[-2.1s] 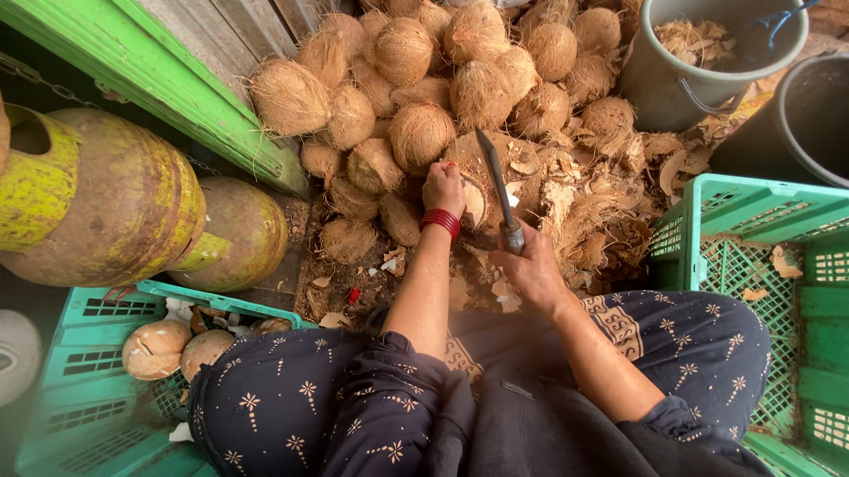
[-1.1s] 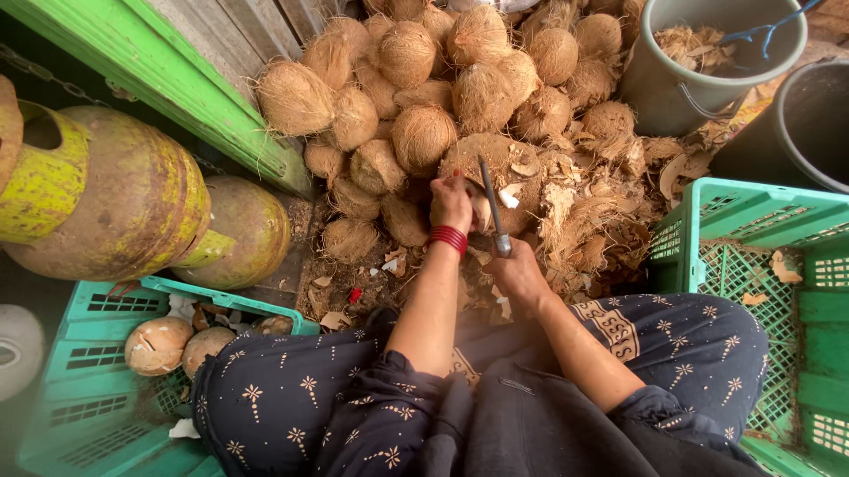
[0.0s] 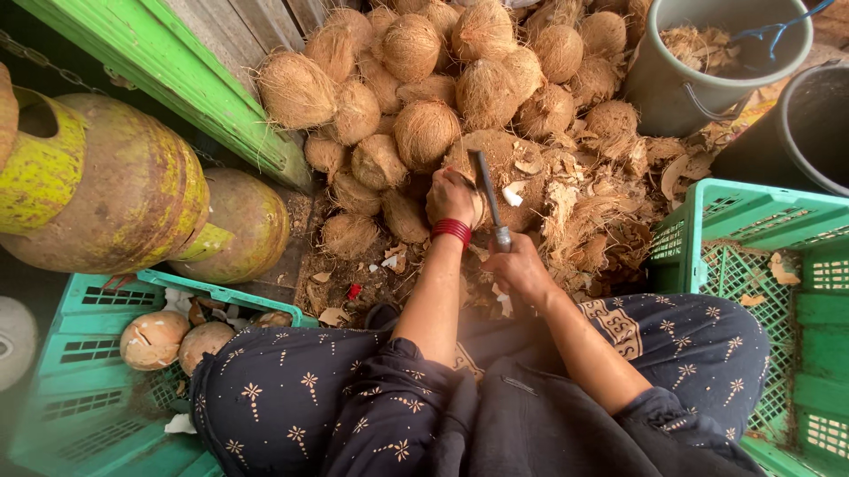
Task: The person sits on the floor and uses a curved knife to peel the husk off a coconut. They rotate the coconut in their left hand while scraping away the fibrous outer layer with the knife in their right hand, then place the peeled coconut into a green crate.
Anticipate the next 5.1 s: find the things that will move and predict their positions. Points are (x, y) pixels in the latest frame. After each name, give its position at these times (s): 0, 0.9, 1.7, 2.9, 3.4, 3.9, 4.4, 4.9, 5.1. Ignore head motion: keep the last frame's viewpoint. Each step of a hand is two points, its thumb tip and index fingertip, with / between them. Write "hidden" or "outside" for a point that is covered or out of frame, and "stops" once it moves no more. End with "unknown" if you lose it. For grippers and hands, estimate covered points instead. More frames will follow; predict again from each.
knife with wooden handle: (495, 212) (494, 218) (493, 215) (516, 214) (523, 205) (512, 217) (515, 211) (495, 226) (509, 219)
large curved coconut piece: (470, 201) (473, 208) (472, 199) (464, 192) (472, 198) (480, 199) (484, 190) (475, 207) (479, 208)
brown-skinned coconut flesh piece: hidden hidden hidden (472, 198) (480, 209) (466, 208) (216, 317) hidden hidden
left hand: (446, 171)/(457, 184) (453, 171)/(456, 176) (450, 171)/(439, 163) (481, 205)/(471, 188) (481, 216)/(474, 202) (466, 212)/(465, 203) (254, 272)/(250, 298) (460, 168)/(458, 173) (468, 172)/(465, 176)
right hand: (485, 264)/(497, 257) (498, 258)/(499, 249) (491, 260)/(494, 256) (506, 267)/(515, 263) (500, 260)/(510, 259) (497, 266)/(507, 262) (499, 261)/(504, 255) (490, 270)/(498, 265) (497, 272)/(508, 262)

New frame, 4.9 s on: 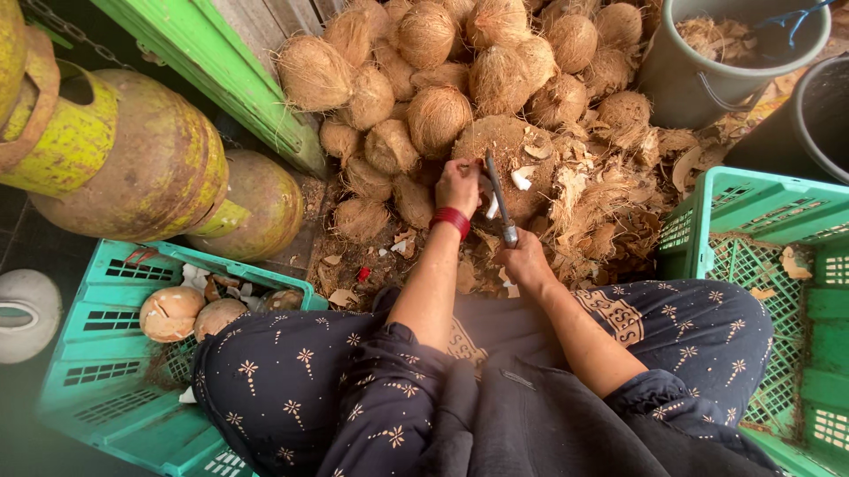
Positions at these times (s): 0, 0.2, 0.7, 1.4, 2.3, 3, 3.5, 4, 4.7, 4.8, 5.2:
knife with wooden handle: (503, 212) (517, 204) (512, 208) (514, 204) (505, 195) (507, 201) (503, 202) (505, 202) (508, 192) (500, 203) (517, 189)
large curved coconut piece: (484, 193) (488, 195) (486, 192) (477, 184) (478, 178) (477, 178) (475, 180) (477, 181) stops
left hand: (471, 155)/(468, 161) (478, 159)/(476, 164) (475, 168)/(474, 167) (455, 161)/(459, 164) (456, 153)/(456, 162) (453, 154)/(459, 164) (450, 155)/(460, 169) (447, 160)/(449, 167) (454, 157)/(454, 163) stops

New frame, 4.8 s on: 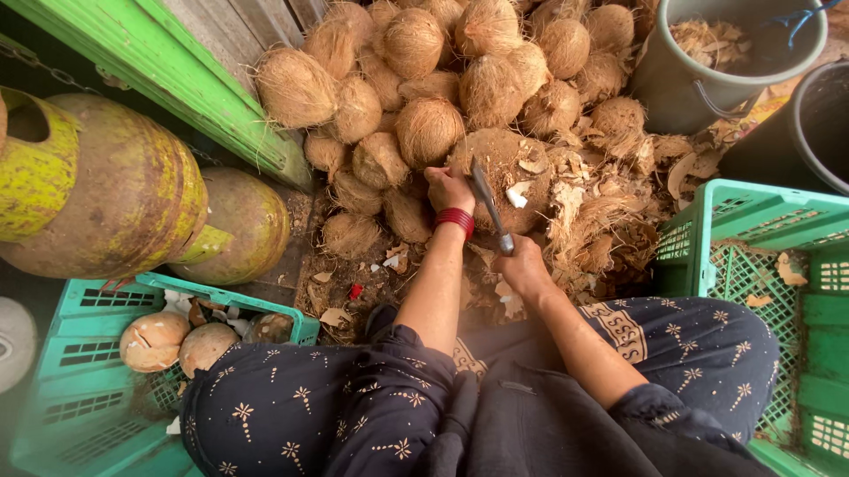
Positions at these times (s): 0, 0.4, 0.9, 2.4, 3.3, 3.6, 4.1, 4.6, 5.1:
knife with wooden handle: (495, 217) (513, 204) (506, 216) (519, 225) (597, 213) (689, 219) (754, 314) (585, 319) (521, 363)
large curved coconut piece: (470, 189) (476, 192) (471, 186) (482, 171) (483, 171) (478, 174) (462, 192) stops
small white coconut chunk: (517, 195) (517, 195) (517, 195) (517, 195) (517, 195) (517, 195) (499, 194) (472, 192) (464, 276)
left hand: (449, 162)/(448, 170) (450, 166)/(449, 171) (450, 160)/(448, 168) (443, 272)/(444, 264) (474, 172)/(447, 153) (467, 170)/(455, 157) (517, 187)/(527, 182) (449, 158)/(460, 173) (449, 267)/(456, 254)
right hand: (495, 262)/(499, 259) (505, 262)/(513, 257) (504, 268)/(505, 260) (506, 268)/(512, 266) (570, 214)/(590, 179) (716, 177)/(704, 174) (795, 297)/(718, 194) (560, 316)/(527, 231) (490, 374)/(487, 241)

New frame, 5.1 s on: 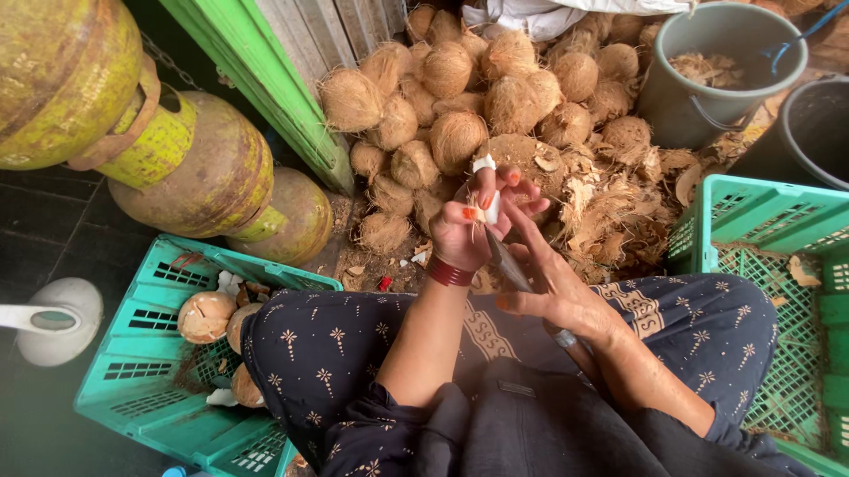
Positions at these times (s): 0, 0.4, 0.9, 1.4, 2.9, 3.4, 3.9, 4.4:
knife with wooden handle: (533, 298) (541, 299) (534, 294) (533, 291) (543, 274) (582, 263) (578, 262) (569, 265)
small white coconut chunk: (486, 208) (495, 210) (497, 212) (496, 213) (420, 225) hidden hidden hidden
left hand: (474, 214)/(480, 207) (485, 188)/(512, 198) (491, 183)/(504, 207) (492, 195)/(506, 199) (397, 211)/(408, 204) (223, 286)/(221, 285) (229, 303)/(238, 304) (223, 292)/(222, 295)
right hand: (506, 305)/(506, 200) (517, 308)/(518, 201) (511, 301)/(516, 204) (503, 297)/(514, 208) (517, 275)/(517, 208) (563, 251)/(548, 216) (556, 253)/(548, 225) (549, 257)/(543, 230)

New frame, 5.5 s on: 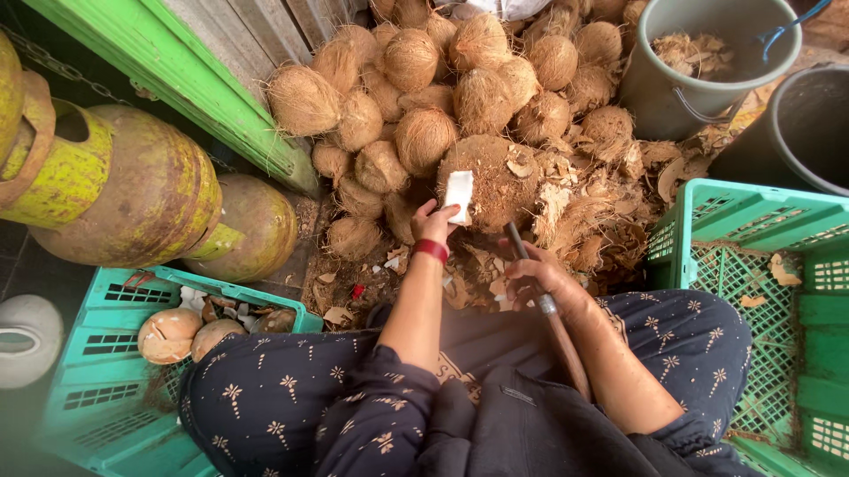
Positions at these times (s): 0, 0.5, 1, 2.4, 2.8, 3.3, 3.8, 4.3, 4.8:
knife with wooden handle: (536, 281) (546, 283) (543, 282) (500, 220) (505, 210) (491, 215) (491, 214) (478, 208) (480, 201)
large curved coconut piece: (458, 196) (480, 208) (430, 200) (462, 207) (461, 205) (461, 207) (459, 203) (452, 197) (454, 197)
left hand: (457, 206)/(437, 201) (476, 208)/(469, 195) (429, 204)/(440, 201) (460, 209)/(453, 191) (446, 189)/(460, 180) (432, 197)/(441, 186) (433, 191)/(445, 179) (431, 183)/(430, 198) (432, 180)/(432, 186)
right hand: (509, 271)/(501, 245) (526, 272)/(498, 248) (538, 267)/(515, 260) (490, 260)/(493, 254) (495, 252)/(497, 245) (492, 257)/(493, 252) (493, 258)/(490, 253) (483, 245)/(484, 242) (483, 242)/(482, 234)

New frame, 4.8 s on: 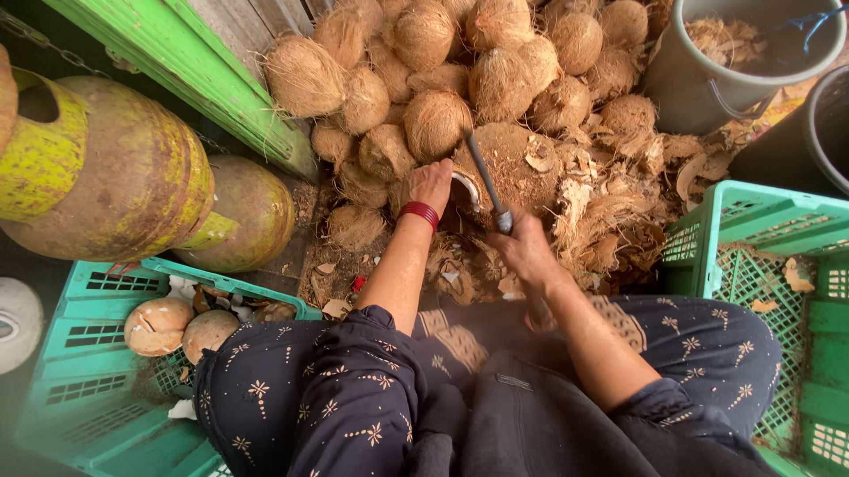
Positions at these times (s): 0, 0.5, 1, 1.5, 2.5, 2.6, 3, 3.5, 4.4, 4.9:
knife with wooden handle: (494, 196) (523, 177) (489, 199) (490, 202) (515, 201) (513, 201) (490, 203) (492, 205) (510, 193) (512, 195)
left hand: (440, 169)/(439, 176) (436, 169)/(439, 177) (437, 168)/(441, 178) (434, 169)/(438, 169) (450, 167)/(455, 156) (448, 173)/(454, 167) (434, 171)/(440, 171) (438, 169)/(443, 170) (447, 170)/(456, 154) (443, 166)/(448, 168)
right hand: (495, 239)/(495, 231) (513, 222)/(520, 223) (496, 240)/(497, 239) (497, 240)/(495, 235) (509, 248)/(508, 244) (509, 248)/(510, 245) (500, 245)/(495, 244) (499, 246)/(496, 227) (505, 248)/(507, 244) (506, 245)/(511, 243)

